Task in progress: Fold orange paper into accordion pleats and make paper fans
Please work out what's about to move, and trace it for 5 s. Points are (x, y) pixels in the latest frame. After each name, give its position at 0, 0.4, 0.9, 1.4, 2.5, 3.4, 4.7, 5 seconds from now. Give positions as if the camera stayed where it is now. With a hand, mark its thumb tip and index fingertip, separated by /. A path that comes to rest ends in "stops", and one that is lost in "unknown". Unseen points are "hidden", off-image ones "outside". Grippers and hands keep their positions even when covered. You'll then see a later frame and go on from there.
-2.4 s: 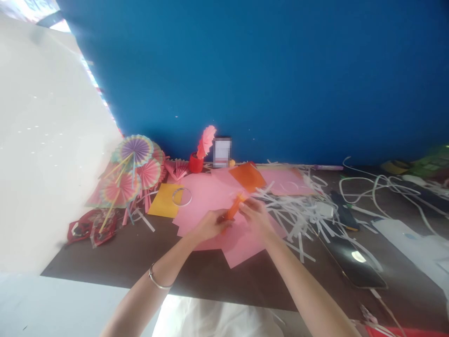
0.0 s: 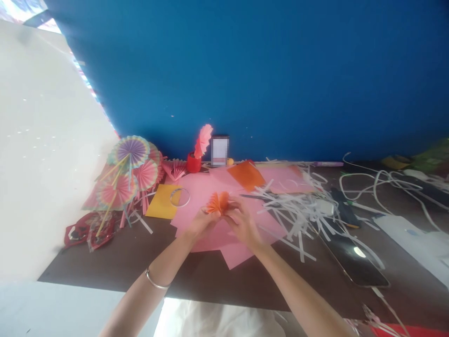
orange pleated paper fan: (219, 204) (221, 205) (232, 217) (226, 209) (225, 206) (229, 211) (226, 207) (224, 208)
left hand: (221, 211)/(227, 199) (225, 216)/(227, 208) (231, 226)/(231, 221) (228, 219)/(227, 216) (229, 217)/(228, 213) (226, 218)/(232, 213) (226, 214)/(224, 205) (226, 214)/(223, 210)
right hand: (225, 214)/(220, 215) (232, 209)/(228, 204) (236, 204)/(236, 204) (232, 223)/(231, 201) (233, 208)/(234, 206) (234, 214)/(232, 197) (236, 207)/(241, 201) (236, 207)/(240, 201)

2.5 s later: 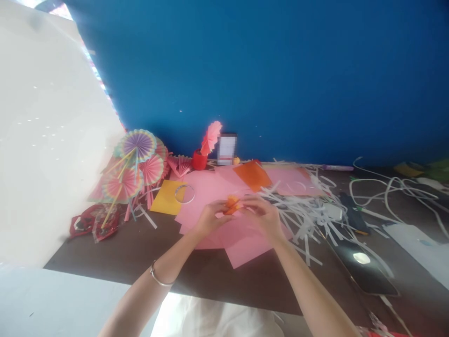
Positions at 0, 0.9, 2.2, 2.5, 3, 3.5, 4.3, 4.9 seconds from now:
orange pleated paper fan: (232, 205) (236, 211) (233, 206) (231, 207) (236, 208) (232, 212) (222, 218) (224, 218)
left hand: (235, 216)/(234, 212) (233, 217)/(239, 212) (233, 213)/(231, 204) (233, 213)/(230, 209) (234, 213)/(236, 209) (224, 201)/(225, 202) (221, 199)/(217, 196) (218, 197)/(219, 197)
right hand: (241, 208)/(242, 206) (242, 214)/(240, 197) (245, 207)/(249, 201) (244, 207)/(248, 201) (242, 206)/(243, 199) (230, 218)/(233, 198) (228, 226)/(216, 226) (226, 220)/(223, 222)

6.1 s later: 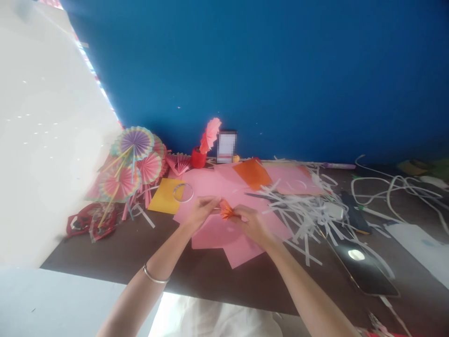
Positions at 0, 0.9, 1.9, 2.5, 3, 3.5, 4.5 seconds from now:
orange pleated paper fan: (226, 210) (230, 209) (230, 208) (229, 206) (229, 204) (230, 202) (224, 202)
left hand: (219, 198)/(225, 201) (228, 213)/(231, 207) (223, 209)/(225, 203) (225, 209)/(222, 204) (224, 205)/(213, 205) (229, 207)/(219, 192) (221, 199)/(220, 193)
right hand: (230, 216)/(228, 219) (235, 211)/(237, 214) (235, 209)/(235, 206) (238, 208)/(236, 205) (240, 200)/(237, 200) unknown

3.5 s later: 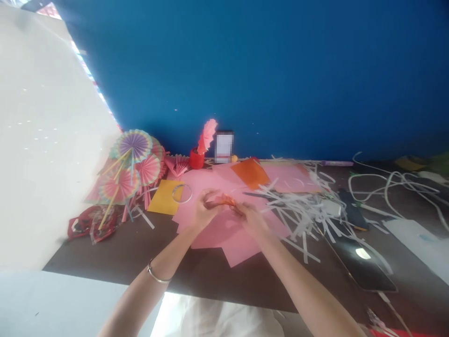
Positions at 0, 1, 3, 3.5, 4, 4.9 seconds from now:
orange pleated paper fan: (227, 201) (221, 201) (229, 201) (226, 200) (218, 197) (217, 205)
left hand: (225, 207)/(216, 192) (217, 199)/(216, 193) (217, 200)/(209, 185) (221, 204)/(212, 190) unknown

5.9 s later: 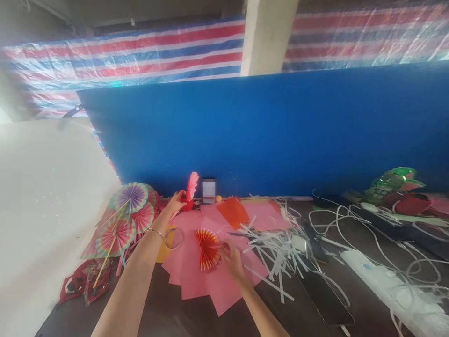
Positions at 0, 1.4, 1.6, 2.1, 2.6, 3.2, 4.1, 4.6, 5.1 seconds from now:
paper flower in red pot: (189, 194) (190, 192) (186, 192) (196, 199) (188, 191) (200, 189) (196, 201) (191, 198) (189, 195)
left hand: (185, 204)/(187, 197) (192, 205)/(189, 197) (191, 203)/(188, 197) (193, 210)/(197, 201) (192, 203)/(189, 199) (208, 203)/(201, 199) (209, 217)/(198, 198) (194, 208)/(193, 194) (183, 202)/(187, 195)

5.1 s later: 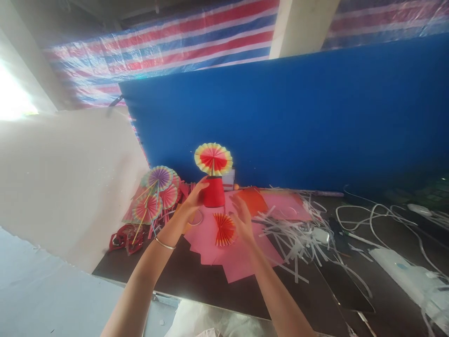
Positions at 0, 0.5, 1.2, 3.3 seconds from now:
paper flower in red pot: (213, 177) (206, 183) (189, 181) (203, 178)
left hand: (207, 183)/(211, 178) (202, 184)/(213, 185) (182, 177)/(200, 178) (210, 194)/(203, 182)
right hand: (228, 209)/(232, 195) (224, 210)/(222, 214) (236, 208)/(234, 209) (259, 230)/(255, 230)

